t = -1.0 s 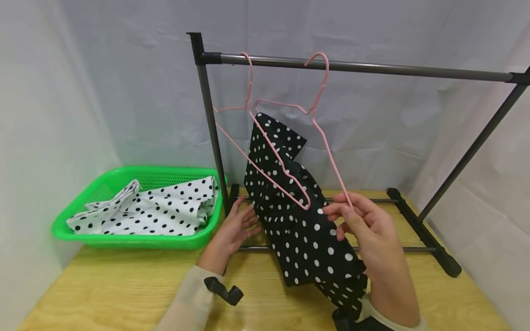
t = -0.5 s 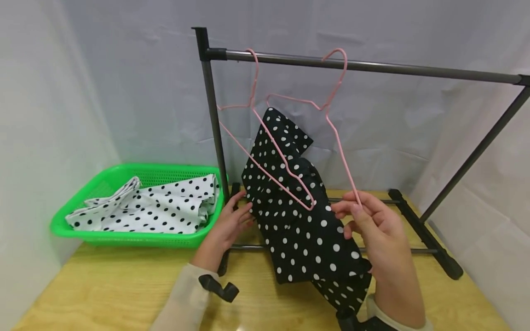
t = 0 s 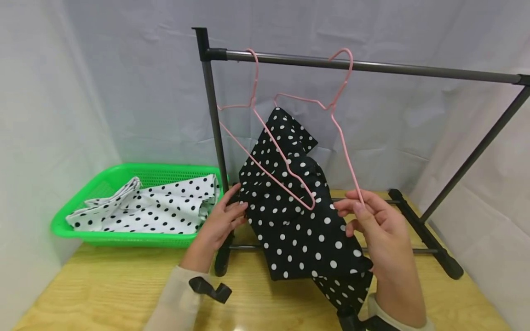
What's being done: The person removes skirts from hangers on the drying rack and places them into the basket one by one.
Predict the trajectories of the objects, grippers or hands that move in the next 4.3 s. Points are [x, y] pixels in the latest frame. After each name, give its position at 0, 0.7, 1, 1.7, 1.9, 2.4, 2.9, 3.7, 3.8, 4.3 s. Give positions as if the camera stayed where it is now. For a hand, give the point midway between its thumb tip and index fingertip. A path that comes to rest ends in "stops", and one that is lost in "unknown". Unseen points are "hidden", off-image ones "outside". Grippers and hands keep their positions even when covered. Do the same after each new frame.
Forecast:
black skirt with white polka dots: [298, 213] [291, 209] [290, 210] [288, 209] [287, 209] [287, 209] [289, 211] [292, 217] stops
pink wire hanger: [336, 126] [336, 126] [334, 127] [328, 128] [326, 128] [326, 128] [324, 128] [323, 132] [323, 132] [331, 132]
left hand: [237, 193] [236, 189] [236, 189] [234, 193] [234, 195] [234, 197] [235, 197] [248, 204] stops
right hand: [340, 197] [338, 195] [336, 197] [331, 199] [330, 200] [332, 198] [330, 199] [330, 194] [330, 195] [338, 191]

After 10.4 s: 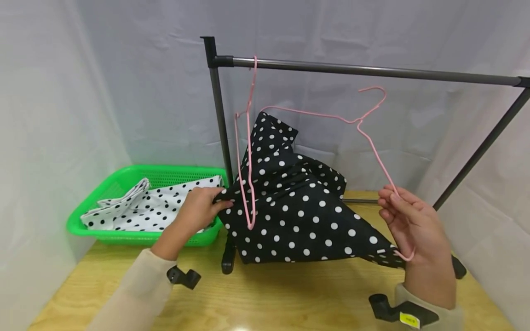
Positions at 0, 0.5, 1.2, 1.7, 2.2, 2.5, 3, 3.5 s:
left hand: [227, 201] [231, 209] [235, 223] [224, 218] [217, 213] stops
right hand: [377, 190] [371, 186] [365, 186] [367, 189] [373, 190] stops

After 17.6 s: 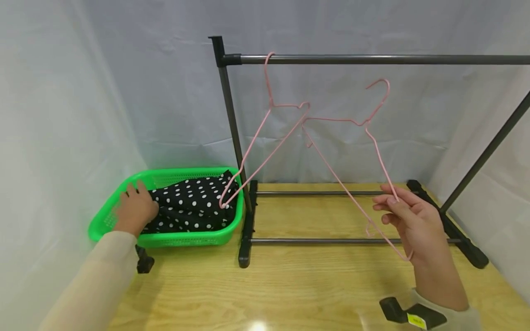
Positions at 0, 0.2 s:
left hand: [144, 190] [163, 179]

